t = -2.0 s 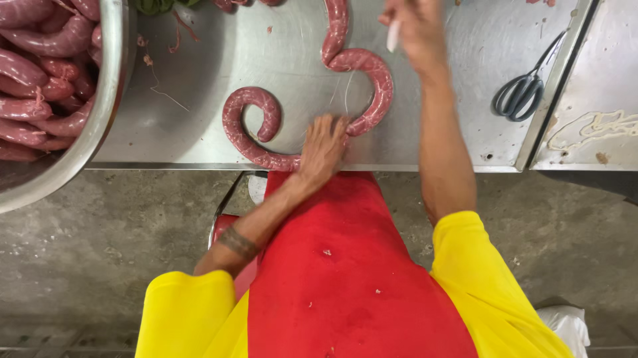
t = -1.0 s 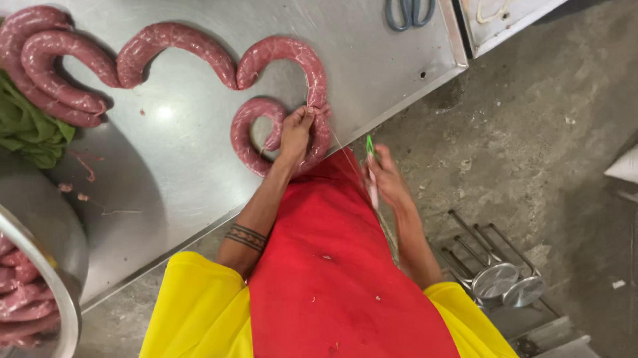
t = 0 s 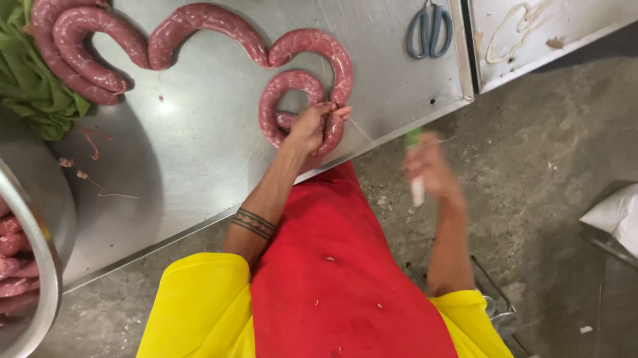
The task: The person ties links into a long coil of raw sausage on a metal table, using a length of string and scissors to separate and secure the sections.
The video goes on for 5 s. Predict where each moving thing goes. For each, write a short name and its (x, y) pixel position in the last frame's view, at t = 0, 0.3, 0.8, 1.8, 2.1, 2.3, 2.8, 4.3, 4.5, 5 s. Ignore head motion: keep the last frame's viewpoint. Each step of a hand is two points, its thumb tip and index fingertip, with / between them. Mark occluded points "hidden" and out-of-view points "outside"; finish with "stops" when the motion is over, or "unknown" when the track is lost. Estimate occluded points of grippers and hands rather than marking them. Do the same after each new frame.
long linked raw sausage: (299, 42) (303, 49) (302, 41) (308, 49) (310, 58) (311, 59) (310, 59) (318, 79) (316, 75) (350, 35)
green netting needle wound with white string: (416, 167) (378, 98) (405, 170) (439, 148) (394, 101) (373, 109) (487, 91) hidden (413, 112) (383, 90)
left hand: (341, 108)/(344, 113) (352, 119)/(352, 110) (344, 110)/(346, 115) (348, 109)/(350, 116) (353, 118)/(350, 119) (354, 115)/(357, 114) (354, 123)/(356, 122) (316, 158)/(317, 159) (288, 131)/(280, 124) (264, 143)/(277, 146)
right hand: (435, 138)/(426, 136) (368, 101)/(365, 89) (414, 146)/(420, 132) (449, 127)/(443, 127) (376, 104)/(376, 94) (358, 111)/(352, 101) (501, 69)/(488, 74) unknown

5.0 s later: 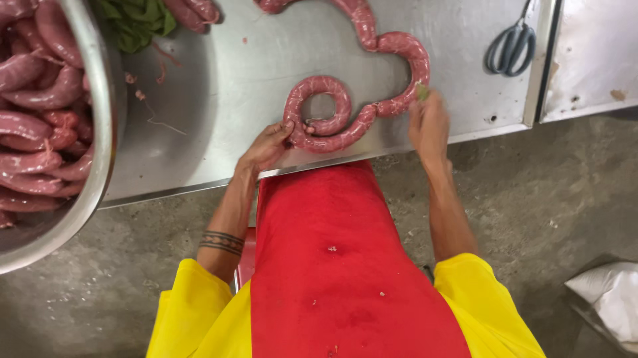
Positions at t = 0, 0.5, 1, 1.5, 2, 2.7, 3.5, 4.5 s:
long linked raw sausage: (409, 48) (422, 29) (420, 31) (427, 23) (409, 15) (419, 16) (410, 26) (411, 29)
green netting needle wound with white string: (423, 107) (293, 56) (430, 85) (301, 49) (395, 56) (316, 19) (320, 148) (310, 129)
left hand: (295, 125)/(305, 132) (291, 112)/(310, 112) (304, 108)/(311, 113) (292, 103)/(315, 109) (302, 107)/(303, 108) (300, 96)/(320, 100) (298, 91)/(312, 102) (294, 99)/(308, 101)
right hand: (408, 111)/(418, 101) (288, 35)/(279, 33) (419, 88)/(417, 86) (294, 34)/(289, 25) (384, 68)/(384, 69) outside (313, 153)/(316, 156) (296, 128)/(298, 137)

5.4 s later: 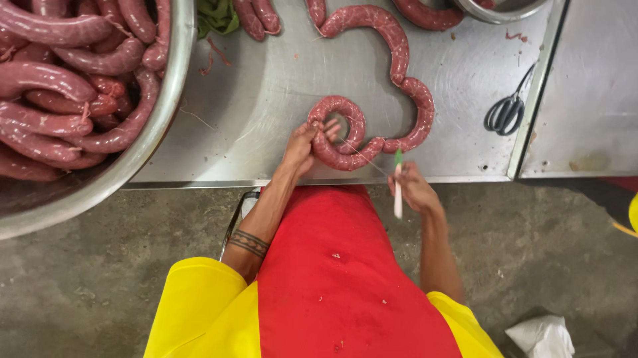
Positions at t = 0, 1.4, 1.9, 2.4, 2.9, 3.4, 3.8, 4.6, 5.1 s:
long linked raw sausage: (419, 94) (383, 93) (381, 105) (388, 95) (378, 97) (397, 108) (389, 105) (339, 82) (328, 95)
green netting needle wound with white string: (398, 183) (349, 126) (301, 116) (530, 125) (267, 120) (510, 98) (401, 127) (483, 151) (533, 134)
left hand: (316, 125)/(320, 126) (253, 123)/(252, 116) (298, 136)/(303, 138) (291, 120)/(291, 118) (263, 142)/(263, 136) (300, 141)/(301, 135) (288, 150)/(289, 150) (309, 49)/(300, 35) (337, 153)/(342, 142)
right hand: (390, 176)/(389, 166) (343, 132)/(344, 121) (292, 111)/(293, 106) (566, 109)/(544, 117) (266, 132)/(255, 117) (522, 88)/(501, 92) (381, 128)/(403, 120) (507, 142)/(499, 139) (554, 132)/(544, 126)

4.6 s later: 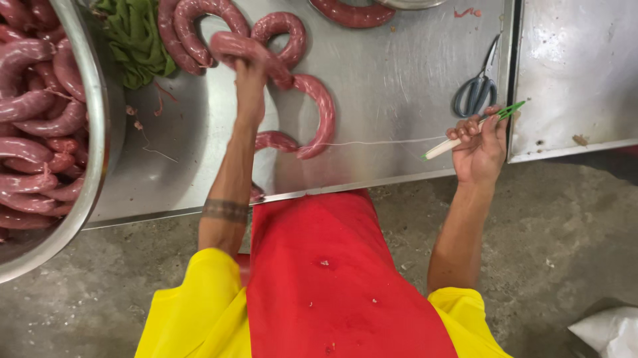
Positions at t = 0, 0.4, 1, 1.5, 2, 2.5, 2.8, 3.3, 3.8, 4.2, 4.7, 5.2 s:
long linked raw sausage: (311, 87) (310, 101) (314, 104) (323, 102) (316, 85) (309, 97) (312, 93) (314, 92) (318, 78) (313, 94) (312, 97) (336, 110)
green netting needle wound with white string: (474, 130) (533, 100) (504, 169) (542, 240) (380, 168) (371, 160) (551, 178) (354, 139) (408, 214) (371, 137) (418, 158) (333, 143)
left hand: (271, 64)/(263, 52) (330, 156)/(334, 144) (305, 160)/(305, 168) (343, 155)/(346, 159) (330, 148)/(332, 148) (356, 148)/(351, 152) (353, 147)/(355, 149) (342, 140)/(348, 134) (344, 139)/(346, 138) (344, 143)/(344, 146) (308, 165)/(311, 160) (269, 171)/(228, 158)
right hand: (498, 116)/(490, 114) (557, 94)/(545, 88) (531, 160)/(520, 157) (576, 245)/(564, 234) (374, 169)/(379, 156) (367, 158)/(361, 154) (583, 178)/(570, 168) (343, 141)/(346, 129) (403, 197)/(405, 192) (349, 139)/(352, 129) (512, 116)/(493, 114) (307, 148)/(307, 129)

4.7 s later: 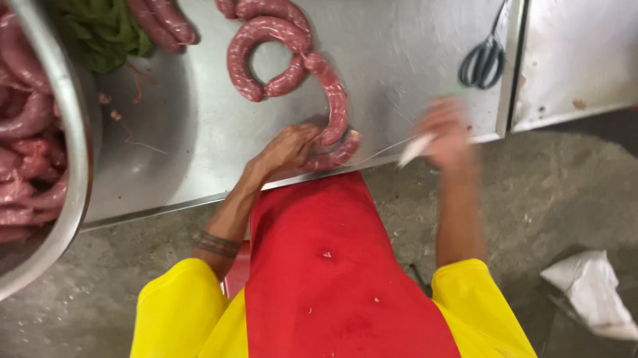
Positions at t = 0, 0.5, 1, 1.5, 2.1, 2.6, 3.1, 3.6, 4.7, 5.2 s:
long linked raw sausage: (317, 66) (343, 81) (370, 70) (364, 68) (353, 55) (324, 60) (339, 56) (327, 59) (315, 59) (322, 65)
green netting needle wound with white string: (427, 134) (339, 119) (385, 124) (333, 180) (234, 53) (320, 150) (235, 135) (345, 107) (234, 101) (232, 100)
left hand: (312, 142)/(316, 137) (269, 148)/(224, 135) (266, 125)/(242, 108) (244, 123)/(246, 119) (267, 137)/(273, 135) (246, 127)/(251, 126) (257, 123)/(264, 129) (257, 129)/(259, 132) (233, 143)/(231, 138) (255, 139)/(250, 132)
right hand: (531, 90)/(511, 87) (310, 124)/(311, 102) (377, 124)/(375, 103) (320, 188)/(313, 172) (218, 18)/(214, 23) (301, 135)/(301, 129) (232, 149)/(215, 140) (330, 98)/(331, 96) (227, 108)/(210, 107) (230, 117)/(212, 119)

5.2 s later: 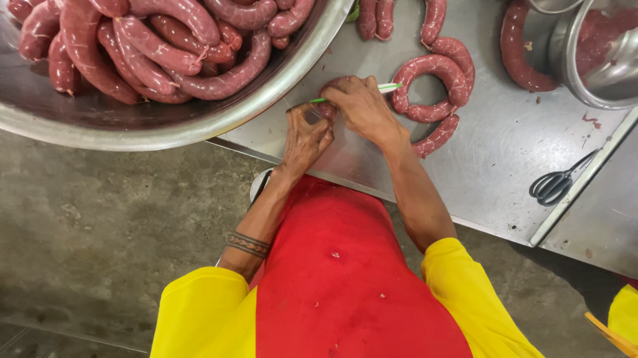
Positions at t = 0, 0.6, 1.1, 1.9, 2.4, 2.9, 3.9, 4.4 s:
long linked raw sausage: (431, 112) (429, 109) (431, 104) (424, 108) (430, 109) (429, 110) (428, 113) (453, 106)
green netting needle wound with white string: (357, 93) (335, 103) (393, 134) (356, 97) (360, 96) (344, 117) (488, 145) (474, 136)
left hand: (327, 131)/(329, 122) (321, 122)/(319, 124) (307, 126)/(307, 133) (316, 136)/(317, 129) (322, 135)/(323, 128) (321, 138)/(323, 142) (412, 198)/(399, 195) (455, 30)/(421, 17)
right hand: (342, 105)/(326, 96) (321, 104)/(322, 103) (399, 97)/(395, 98) (330, 102)/(322, 91) (333, 106)/(322, 100) (359, 92)/(354, 97) (516, 143)/(526, 136) (527, 184)/(542, 188)

